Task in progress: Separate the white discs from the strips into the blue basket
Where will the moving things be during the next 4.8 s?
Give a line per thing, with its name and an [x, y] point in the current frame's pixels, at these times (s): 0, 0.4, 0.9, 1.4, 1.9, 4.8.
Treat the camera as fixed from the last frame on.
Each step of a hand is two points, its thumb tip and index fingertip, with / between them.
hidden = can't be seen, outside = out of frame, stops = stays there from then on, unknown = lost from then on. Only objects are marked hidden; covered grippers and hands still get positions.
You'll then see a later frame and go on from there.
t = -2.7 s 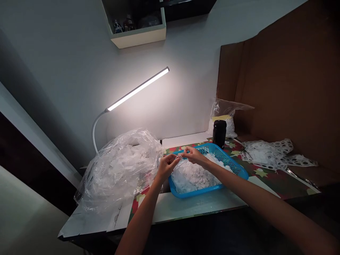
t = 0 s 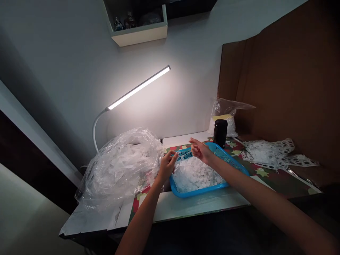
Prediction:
left hand: [178, 154]/[178, 156] [172, 153]/[173, 153] [172, 152]/[172, 152] [172, 153]/[172, 152] [179, 157]/[179, 157] unknown
right hand: [189, 139]/[185, 142] [183, 147]/[180, 148] [189, 141]/[187, 140] [197, 137]/[196, 135] [183, 144]/[181, 144] [189, 145]/[186, 146]

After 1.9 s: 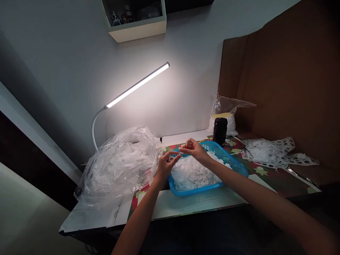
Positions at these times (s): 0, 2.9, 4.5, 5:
white perforated strip: [180, 155] [181, 154] [177, 166] [177, 167]

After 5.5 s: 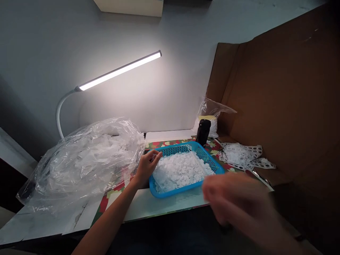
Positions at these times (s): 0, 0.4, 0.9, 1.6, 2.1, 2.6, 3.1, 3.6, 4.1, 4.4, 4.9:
white perforated strip: [158, 166] [163, 170] [166, 159] [167, 150] [165, 148] [166, 149] [166, 150] stops
left hand: [162, 154]/[160, 160] [166, 150]/[165, 156] [165, 141]/[162, 147] [169, 146]/[169, 153] [164, 146]/[161, 151] [167, 143]/[167, 147] [167, 148]/[168, 151] [172, 147]/[169, 153] [173, 149]/[172, 153] stops

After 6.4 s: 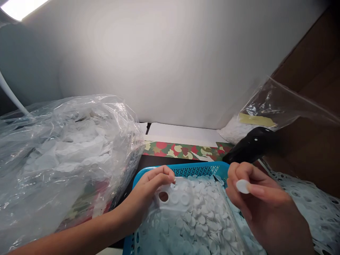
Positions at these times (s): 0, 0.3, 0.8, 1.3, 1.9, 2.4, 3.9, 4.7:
white perforated strip: [173, 198] [165, 199] [179, 208] [179, 204] [187, 195] [191, 202] [182, 198] [179, 194]
left hand: [177, 179]/[170, 185] [176, 176]/[170, 183] [187, 187]/[182, 195] [185, 184]/[184, 192] [193, 206]/[185, 192] [195, 212]/[182, 219] [191, 202]/[190, 215] [188, 192]/[187, 195]
right hand: [235, 179]/[242, 190] [210, 192]/[227, 204] [190, 215]/[192, 223] [192, 216]/[193, 212] [210, 189]/[212, 211] [216, 194]/[222, 220] [195, 203]/[195, 217] [223, 178]/[236, 198]

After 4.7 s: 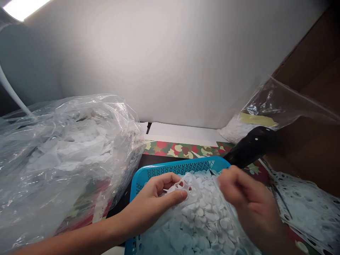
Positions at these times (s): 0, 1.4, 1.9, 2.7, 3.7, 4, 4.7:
white perforated strip: [180, 193] [179, 200] [180, 198] [183, 199] [179, 193] [188, 191] [181, 191]
left hand: [189, 191]/[188, 193] [196, 205]/[186, 208] [193, 201]/[191, 203] [178, 209]/[190, 204] [193, 200]/[194, 195] [195, 200]/[195, 178] [194, 198]/[199, 188]
right hand: [224, 176]/[237, 197] [199, 204]/[201, 217] [204, 190]/[206, 188] [204, 194]/[202, 201] [201, 198]/[194, 203] [222, 177]/[222, 191] [211, 195]/[209, 196]

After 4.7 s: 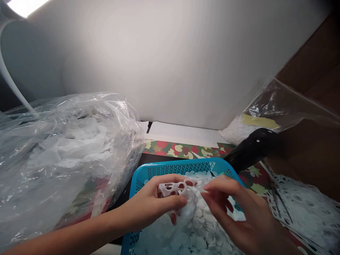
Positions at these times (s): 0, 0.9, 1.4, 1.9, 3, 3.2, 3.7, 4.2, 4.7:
white perforated strip: [180, 191] [178, 195] [177, 199] [171, 187] [174, 193] [175, 196] [176, 200] [176, 203] [180, 205]
left hand: [193, 199]/[198, 189] [193, 198]/[194, 189] [183, 191]/[179, 174] [177, 178]/[174, 173] [179, 181]/[174, 173] [182, 185]/[177, 175] [182, 186]/[176, 175] [179, 185]/[176, 171] [186, 187]/[181, 182]
right hand: [210, 196]/[208, 197] [200, 209]/[187, 202] [197, 229]/[203, 237] [204, 238]/[219, 243] [197, 208]/[190, 209] [197, 207]/[192, 212] [199, 212]/[193, 218] [207, 226]/[193, 225] [204, 208]/[208, 213]

